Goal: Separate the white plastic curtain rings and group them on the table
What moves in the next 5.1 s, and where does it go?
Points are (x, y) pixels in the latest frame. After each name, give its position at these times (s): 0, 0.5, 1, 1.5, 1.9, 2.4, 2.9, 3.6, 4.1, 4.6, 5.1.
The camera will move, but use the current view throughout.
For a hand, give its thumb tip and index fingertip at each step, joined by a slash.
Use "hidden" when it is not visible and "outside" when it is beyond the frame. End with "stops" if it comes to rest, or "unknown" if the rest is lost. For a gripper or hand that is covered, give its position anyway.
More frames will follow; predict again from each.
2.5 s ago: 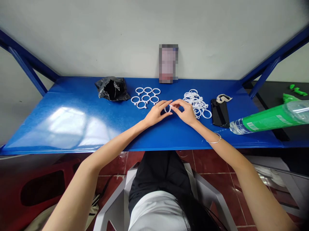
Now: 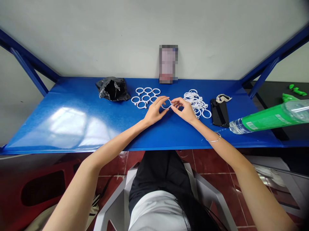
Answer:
right hand: (170, 106)/(171, 103) (171, 107)/(171, 103) (171, 107)/(171, 103) (171, 104)/(171, 104) (173, 102)/(173, 104) (174, 103)/(173, 106) (173, 103)/(171, 104) (174, 107)/(171, 105) (175, 115)/(173, 108) (175, 113)/(173, 109) (171, 105)/(170, 105)

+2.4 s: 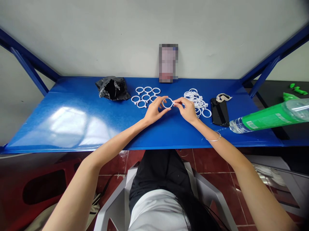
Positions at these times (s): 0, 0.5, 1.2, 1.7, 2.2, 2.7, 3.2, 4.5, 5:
left hand: (171, 109)/(169, 98) (171, 109)/(168, 97) (171, 109)/(169, 99) (169, 112)/(171, 102) (169, 113)/(171, 103) (167, 109)/(168, 99) (168, 108)/(167, 97) (171, 103)/(166, 96) (170, 102)/(166, 95)
right hand: (174, 102)/(173, 105) (173, 102)/(171, 103) (174, 106)/(171, 104) (175, 114)/(173, 107) (175, 112)/(173, 108) (171, 104)/(170, 104) (173, 103)/(170, 103) (170, 98)/(168, 98) (170, 99)/(168, 99)

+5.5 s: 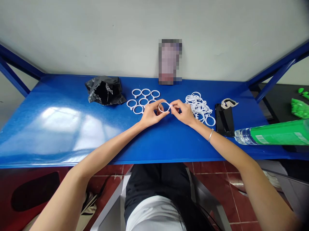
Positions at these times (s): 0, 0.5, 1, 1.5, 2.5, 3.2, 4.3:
left hand: (171, 112)/(167, 103) (171, 112)/(168, 103) (171, 114)/(168, 104) (172, 112)/(169, 101) (173, 119)/(171, 108) (173, 116)/(170, 106) (172, 113)/(168, 103)
right hand: (171, 107)/(170, 106) (171, 107)/(170, 107) (171, 107)/(170, 108) (171, 107)/(170, 105) (168, 112)/(166, 113) (167, 111)/(166, 110) (171, 107)/(169, 107)

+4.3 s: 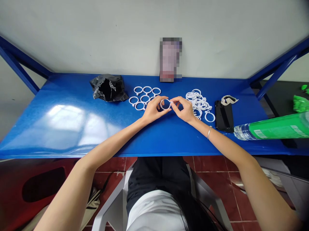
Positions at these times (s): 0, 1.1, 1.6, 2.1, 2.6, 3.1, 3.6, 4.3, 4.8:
white plastic curtain ring: (165, 104) (166, 106) (165, 107) (166, 108) (166, 108) (164, 113) (165, 112) stops
left hand: (172, 109)/(168, 99) (169, 112)/(169, 101) (170, 114)/(169, 102) (167, 116)/(170, 103) (167, 116)/(171, 102) (169, 120)/(171, 110) (167, 118)/(168, 108) stops
right hand: (171, 103)/(169, 103) (172, 108)/(171, 108) (172, 109)/(172, 108) (172, 110)/(172, 108) (172, 110)/(172, 108) (172, 114)/(171, 114) (173, 114)/(172, 114) (172, 113)/(172, 113) (171, 112)/(173, 114)

